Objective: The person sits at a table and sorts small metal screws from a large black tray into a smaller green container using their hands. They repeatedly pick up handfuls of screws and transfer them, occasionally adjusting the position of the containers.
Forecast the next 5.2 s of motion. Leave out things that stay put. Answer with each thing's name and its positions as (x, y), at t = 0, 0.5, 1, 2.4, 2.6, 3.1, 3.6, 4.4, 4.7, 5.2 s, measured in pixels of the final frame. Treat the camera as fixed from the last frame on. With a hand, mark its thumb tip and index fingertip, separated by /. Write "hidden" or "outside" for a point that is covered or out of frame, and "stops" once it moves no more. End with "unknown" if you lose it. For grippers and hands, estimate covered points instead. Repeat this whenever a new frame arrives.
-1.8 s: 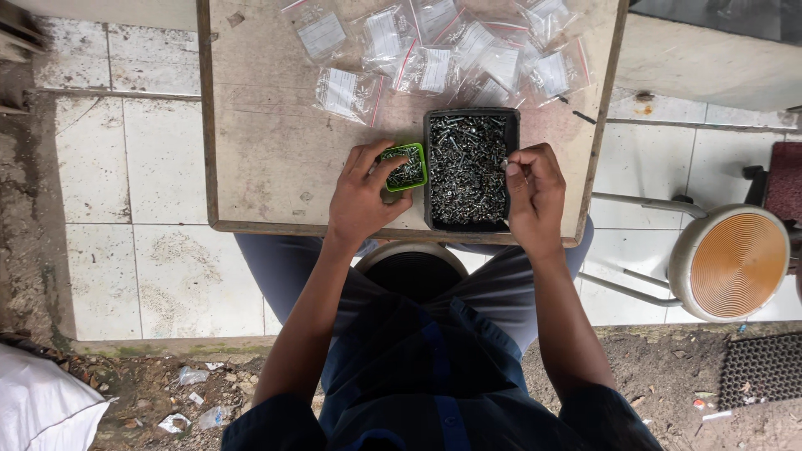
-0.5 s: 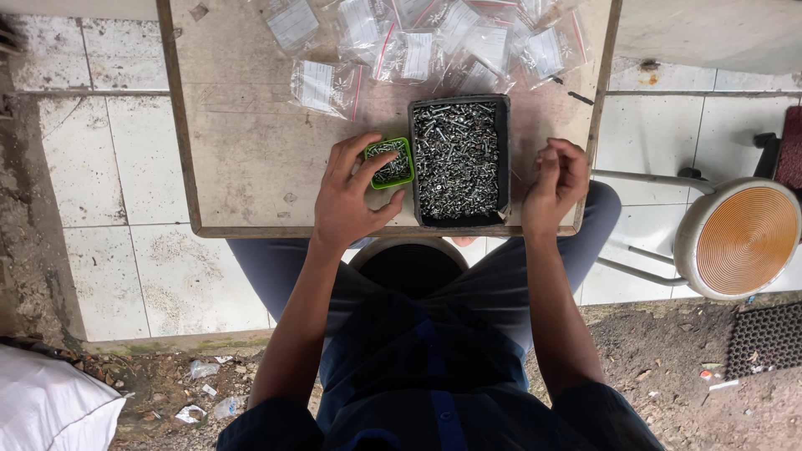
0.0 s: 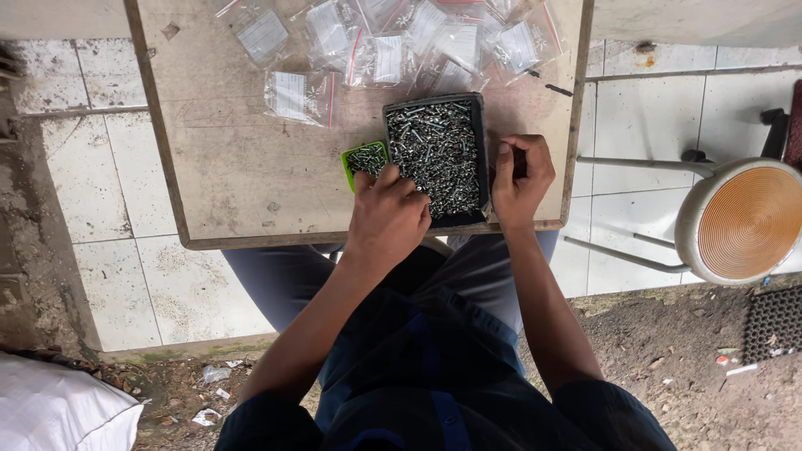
left hand: (416, 209)/(417, 210) (428, 210)/(427, 207) (431, 204)/(432, 201) (384, 201)/(383, 202) (390, 198)/(377, 185) (377, 195)/(338, 155) (373, 184)/(344, 150) (372, 184)/(346, 150) (370, 184)/(345, 152) (374, 187)/(344, 144)
right hand: (513, 139)/(503, 141) (515, 139)/(503, 141) (512, 140)/(499, 139) (507, 141)/(497, 140) (509, 141)/(500, 139) (495, 140)/(479, 131) (461, 133)/(456, 128) (454, 138)/(454, 129) (461, 141)/(462, 138) (471, 133)/(471, 138)

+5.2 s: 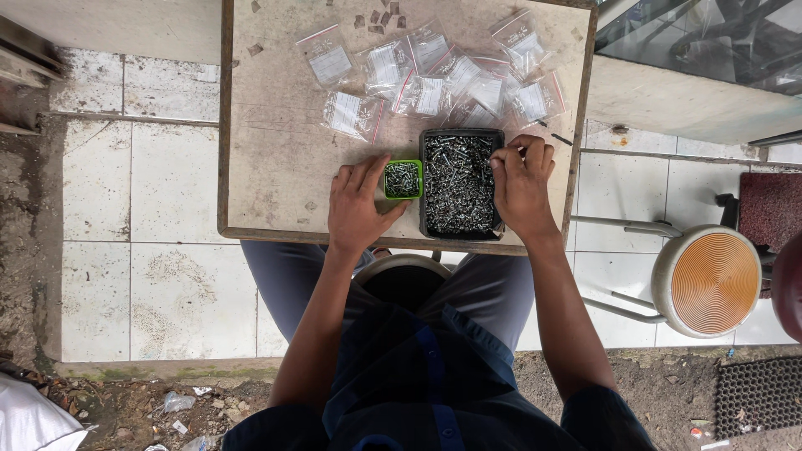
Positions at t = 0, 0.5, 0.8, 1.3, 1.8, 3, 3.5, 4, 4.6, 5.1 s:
right hand: (496, 158)/(496, 163) (454, 173)/(448, 169) (441, 171)/(440, 163) (484, 150)/(475, 134) (494, 180)/(487, 164) (473, 188)/(472, 181) (473, 171)/(469, 177) (425, 174)/(421, 157) (466, 193)/(471, 194) (468, 192)/(467, 191)

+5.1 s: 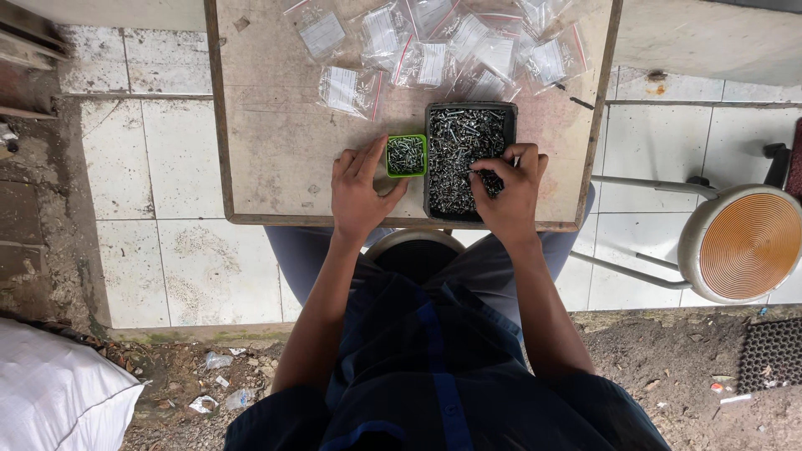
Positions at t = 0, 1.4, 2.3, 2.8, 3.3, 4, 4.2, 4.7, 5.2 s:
right hand: (474, 170)/(473, 169) (472, 158)/(475, 157) (485, 184)/(484, 181) (474, 193)/(477, 190) (480, 191)/(481, 194) (474, 189)/(474, 188) (479, 183)/(479, 183) (476, 187)/(477, 185) (494, 178)/(496, 175)

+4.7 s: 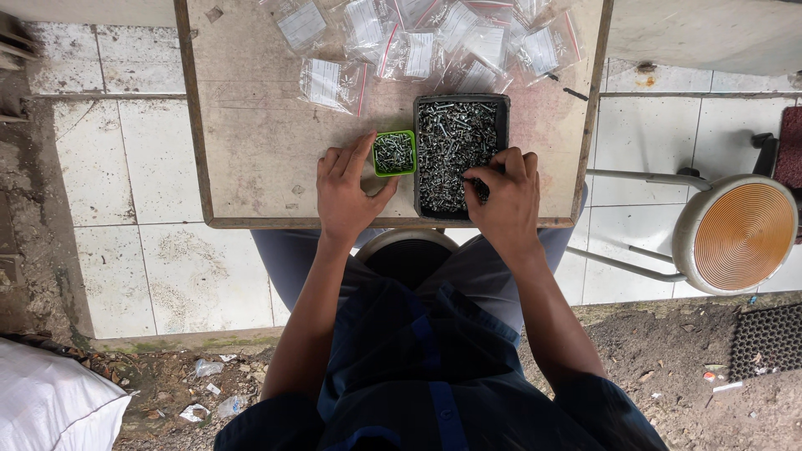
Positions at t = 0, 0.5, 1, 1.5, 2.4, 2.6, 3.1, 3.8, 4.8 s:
right hand: (469, 184)/(470, 182) (488, 174)/(490, 170) (486, 167)/(481, 164) (469, 170)/(472, 176) (471, 148)/(469, 141) (434, 151)/(432, 130) (487, 158)/(489, 143) (460, 175)/(460, 178) (500, 191)/(498, 181)

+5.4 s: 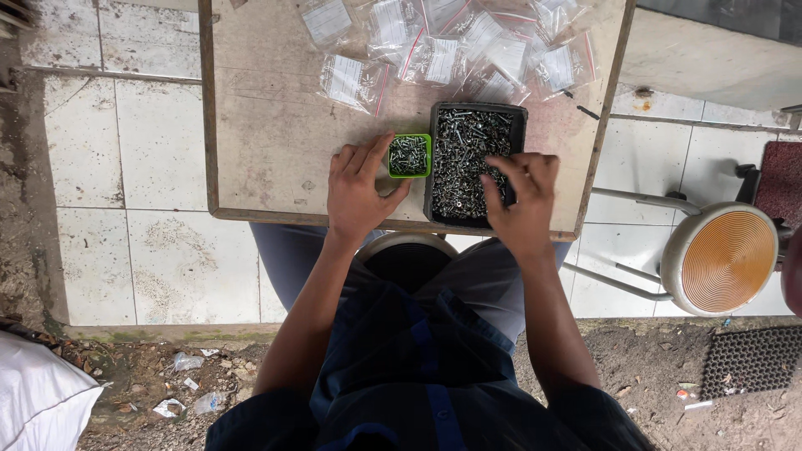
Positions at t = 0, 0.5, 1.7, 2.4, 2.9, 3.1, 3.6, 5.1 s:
left hand: (408, 176)/(393, 133) (409, 175)/(393, 133) (407, 175)/(392, 134) (408, 175)/(394, 134) (407, 178)/(393, 135) (408, 177)/(394, 135) (407, 179)/(393, 134) (447, 191)/(451, 185)
right hand: (483, 173)/(484, 162) (460, 183)/(459, 184) (441, 168)/(443, 147) (465, 183)/(466, 184) (470, 182)/(467, 182) (470, 182)/(466, 183) (501, 194)/(492, 190) (552, 142)/(536, 142)

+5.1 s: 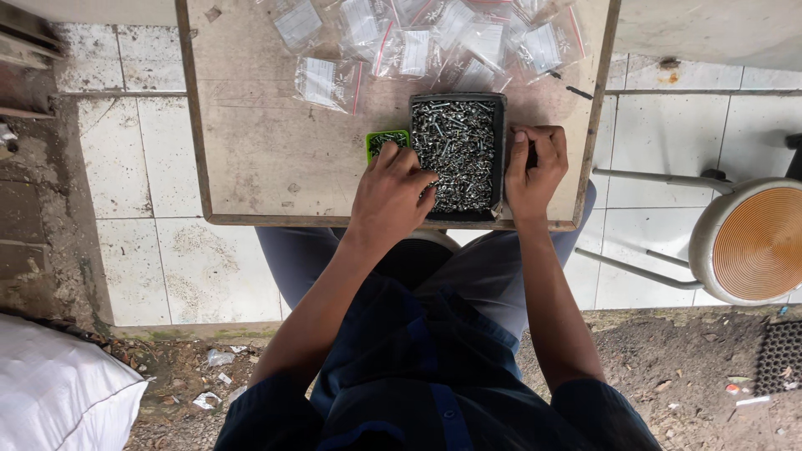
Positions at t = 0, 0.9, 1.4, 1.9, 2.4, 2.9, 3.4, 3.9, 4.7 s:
left hand: (430, 186)/(432, 180) (428, 186)/(432, 173) (445, 184)/(449, 176) (457, 190)/(455, 188) (462, 201)/(458, 198) (459, 196)/(459, 195) (469, 204)/(467, 209) (470, 203)/(469, 196) (388, 177)/(379, 131)

